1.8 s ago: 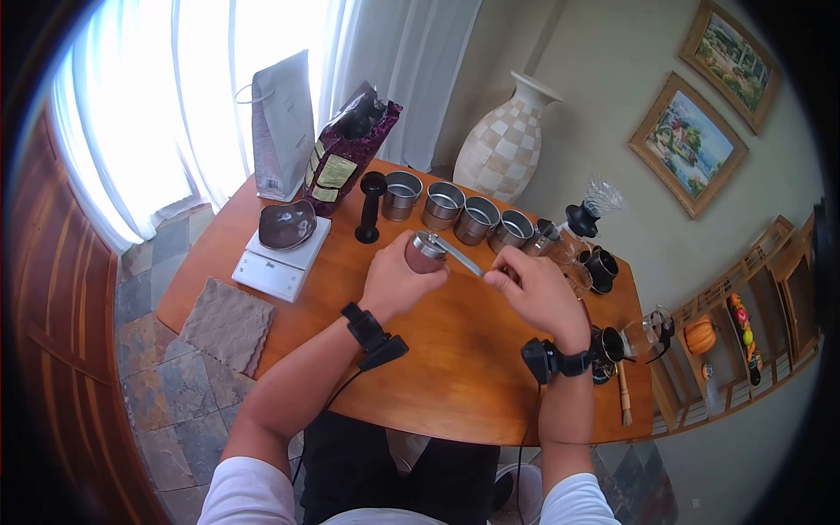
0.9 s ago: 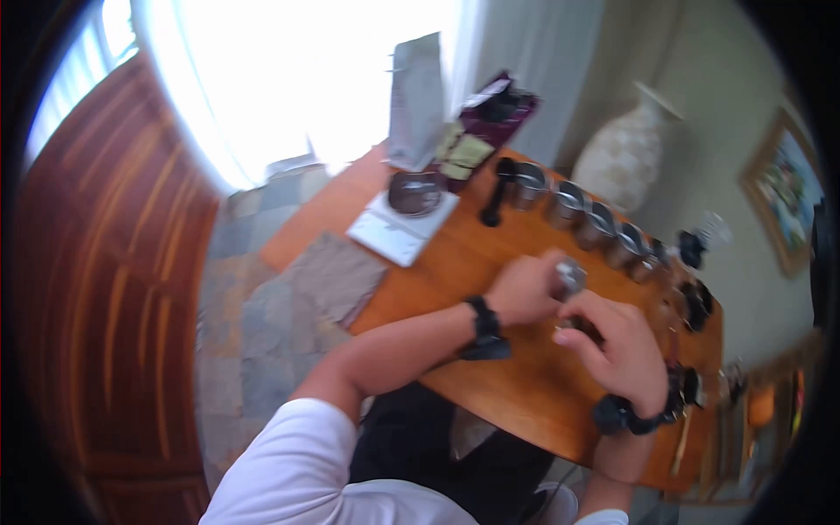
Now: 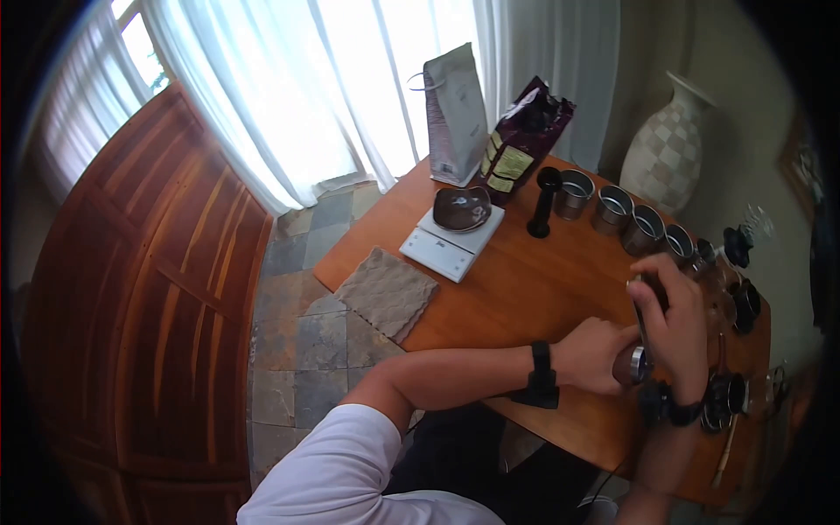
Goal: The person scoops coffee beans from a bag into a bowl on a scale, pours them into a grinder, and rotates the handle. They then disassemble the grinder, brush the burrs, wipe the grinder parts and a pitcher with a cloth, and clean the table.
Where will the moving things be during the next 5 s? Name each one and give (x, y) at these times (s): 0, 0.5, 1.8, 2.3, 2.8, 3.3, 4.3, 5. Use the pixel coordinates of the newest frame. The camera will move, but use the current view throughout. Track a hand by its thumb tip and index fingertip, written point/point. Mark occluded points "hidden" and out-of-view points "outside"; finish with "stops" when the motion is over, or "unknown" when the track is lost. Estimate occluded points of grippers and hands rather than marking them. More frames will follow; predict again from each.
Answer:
steel coffee grinder body with brown grip: (630, 365) (611, 290) (598, 270) (573, 217) (553, 201) (621, 303) (668, 289) (682, 300)
metal grinder crank handle: (640, 315) (622, 299) (638, 264) (594, 268) (553, 272) (516, 275) stops
steel grinder catch cup: hidden hidden (564, 316) (555, 279) (550, 261) (604, 338) (649, 318) (656, 326)
left hand: (625, 381)/(636, 344) (624, 311)/(619, 289) (605, 293)/(594, 271) (598, 240)/(592, 215) (582, 219)/(577, 202) (634, 336)/(634, 298) (676, 307)/(679, 284) (690, 318)/(693, 292)
right hand: (633, 286)/(640, 271) (612, 348)/(627, 334) (645, 267)/(646, 270) (551, 331)/(557, 316) (511, 307)/(514, 286) (645, 316)/(637, 307) (635, 333)/(638, 319) (638, 343)/(639, 341)

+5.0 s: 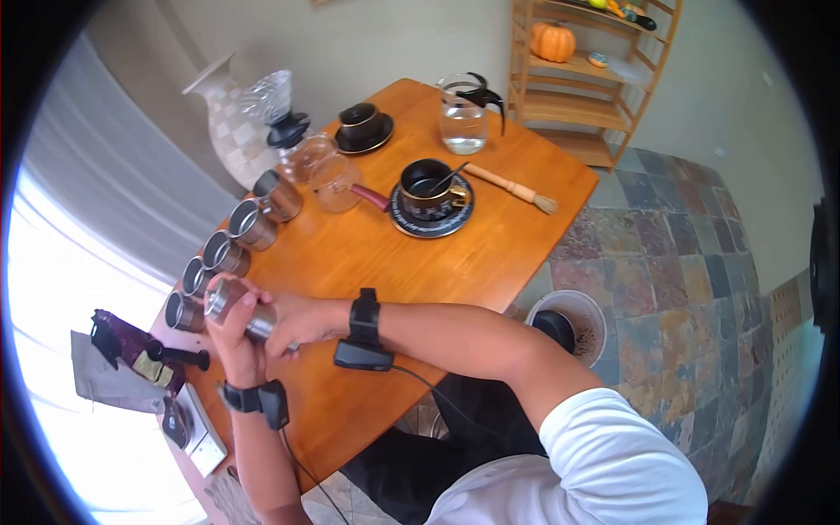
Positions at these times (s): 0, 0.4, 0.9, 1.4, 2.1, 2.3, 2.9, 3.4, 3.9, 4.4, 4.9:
steel coffee grinder body with brown grip: (228, 303) (225, 305) (223, 302) (195, 306) (215, 308) (205, 315) (218, 353) stops
steel grinder catch cup: (264, 324) (261, 319) (261, 307) (266, 314) (267, 324) (260, 323) (262, 348) (262, 347) (263, 322) (271, 187) (306, 167)
left hand: (248, 296)/(235, 275) (247, 291)/(225, 276) (241, 283)/(220, 276) (213, 290)/(202, 276) (227, 290)/(213, 278) (190, 297)/(203, 284) (186, 355)/(205, 337) (191, 352)/(216, 337) stops
right hand: (270, 355)/(274, 349) (263, 332)/(259, 315) (253, 321)/(250, 289) (266, 340)/(261, 320) (262, 351)/(254, 319) (253, 353)/(247, 318) (270, 375)/(248, 345) (268, 376)/(245, 346) (269, 345)/(248, 318) (277, 217)/(266, 183) (317, 164)/(298, 165)

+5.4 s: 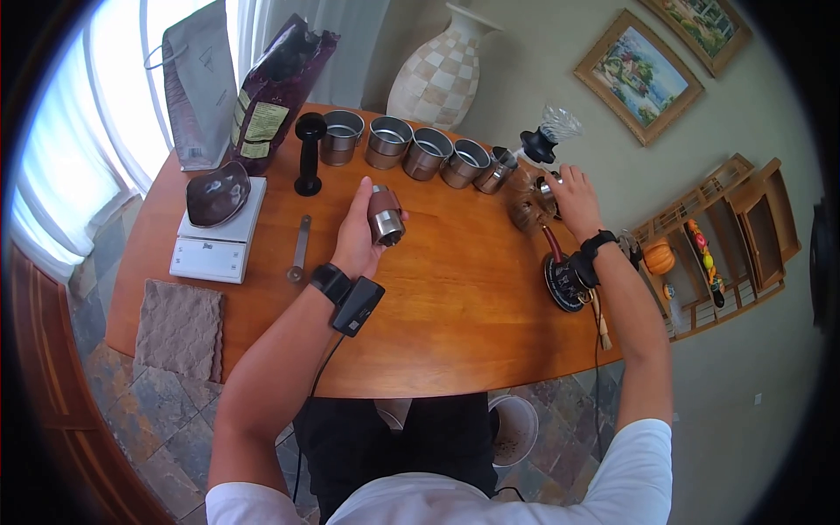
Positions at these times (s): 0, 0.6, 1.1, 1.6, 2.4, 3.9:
steel coffee grinder body with brown grip: (383, 215) (387, 209) (414, 215) (432, 225) (414, 228) (413, 214)
steel grinder catch cup: (549, 188) (492, 224) (429, 254) (435, 262) (421, 268) (417, 254)
left hand: (364, 177)/(387, 194) (359, 175)/(389, 186) (414, 201)/(417, 191) (431, 212)/(434, 205) (411, 202)/(414, 199) (433, 225)/(417, 195)
right hand: (561, 190)/(550, 177) (470, 243)/(482, 210) (410, 268)/(426, 238) (415, 274)/(419, 253) (517, 450)/(534, 426) (642, 242)/(632, 251)

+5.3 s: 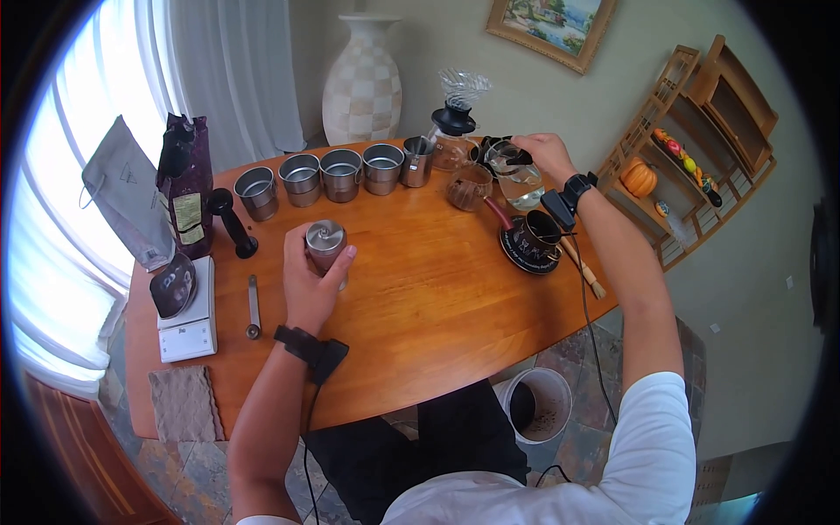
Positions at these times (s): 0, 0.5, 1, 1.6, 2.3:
glass water kettle with black handle: (516, 176) (517, 176) (519, 176) (521, 173) (590, 206)
right hand: (514, 138)/(516, 148) (511, 141)/(517, 148) (512, 144)/(519, 149) (525, 132)/(528, 147) (613, 177)/(610, 189)

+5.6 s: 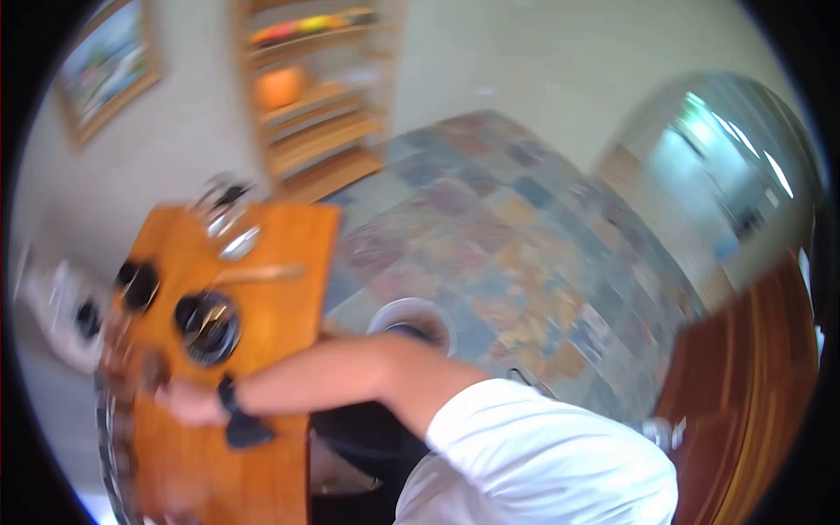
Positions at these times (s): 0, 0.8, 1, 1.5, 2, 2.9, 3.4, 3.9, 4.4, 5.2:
glass pot with wooden handle: hidden (208, 484) (219, 496) (195, 481) (190, 474) (182, 470) (178, 467) (176, 457) (174, 445) (178, 447)

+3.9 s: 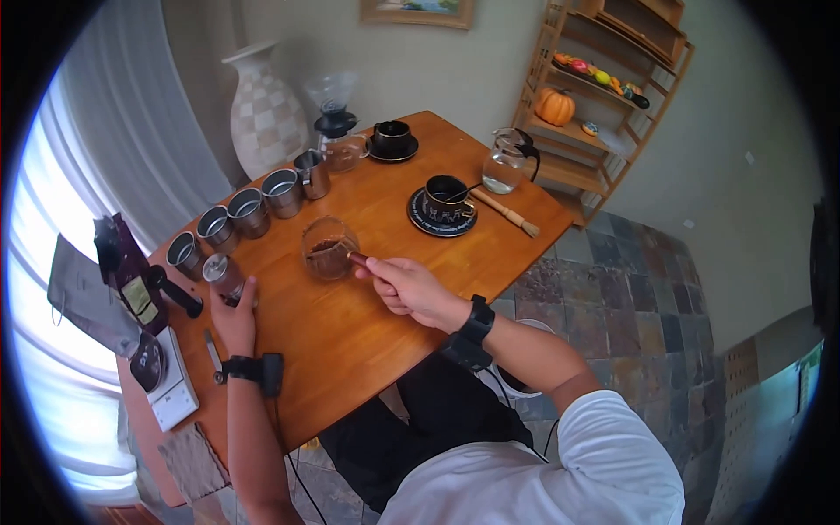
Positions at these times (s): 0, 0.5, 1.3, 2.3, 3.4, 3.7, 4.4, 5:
glass pot with wooden handle: (329, 249) (342, 242) (345, 245) (358, 258) (361, 268) (419, 191) (471, 159) (467, 159)
right hand: (374, 258)/(362, 277) (377, 258)/(366, 276) (384, 260)/(372, 277) (405, 299)/(396, 296) (418, 291)/(408, 294) (479, 209)/(457, 226) (507, 183)/(497, 186) (500, 187)/(494, 187)

